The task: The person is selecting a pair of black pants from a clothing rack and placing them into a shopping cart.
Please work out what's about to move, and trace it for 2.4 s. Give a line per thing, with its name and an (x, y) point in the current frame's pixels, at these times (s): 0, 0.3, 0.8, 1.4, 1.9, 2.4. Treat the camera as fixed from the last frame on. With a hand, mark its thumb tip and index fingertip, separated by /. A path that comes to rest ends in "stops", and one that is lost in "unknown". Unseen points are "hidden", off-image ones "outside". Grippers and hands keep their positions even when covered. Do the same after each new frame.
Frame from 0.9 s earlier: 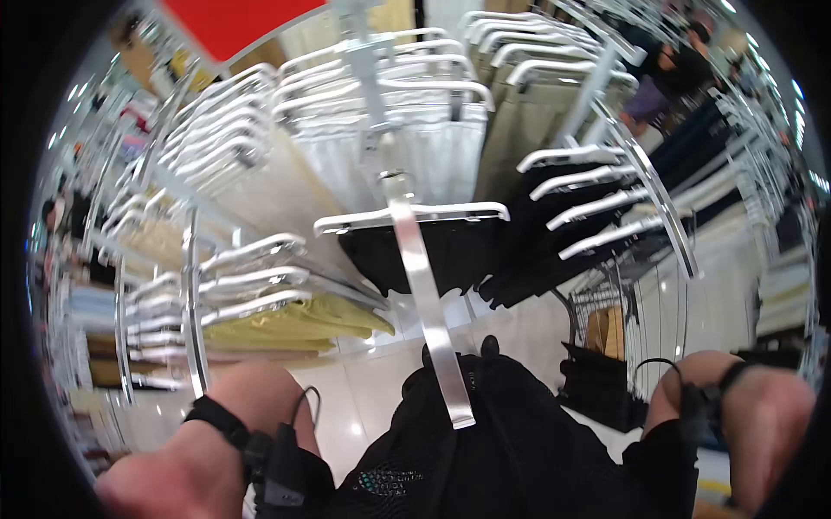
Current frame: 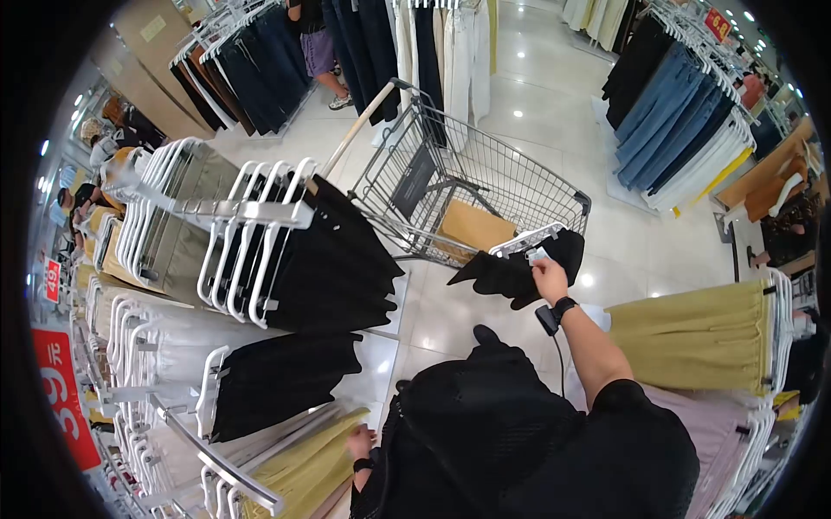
black short pants on white hanger: (517, 272) (533, 263) (534, 263) (543, 261) (573, 242) (573, 242)
metal shopping cart: (461, 188) (465, 180) (460, 180) (471, 176) (516, 164) (516, 164)
left hand: (364, 422)/(368, 428) (412, 416)/(406, 413) (415, 407)/(417, 408) (424, 353)/(425, 355) (431, 359)/(432, 362) (484, 272)/(487, 278)
right hand: (536, 268)/(536, 263) (575, 236)/(585, 223) (571, 237)/(575, 235) (580, 219)/(581, 223) (572, 219)/(570, 223) (584, 287)/(580, 284)

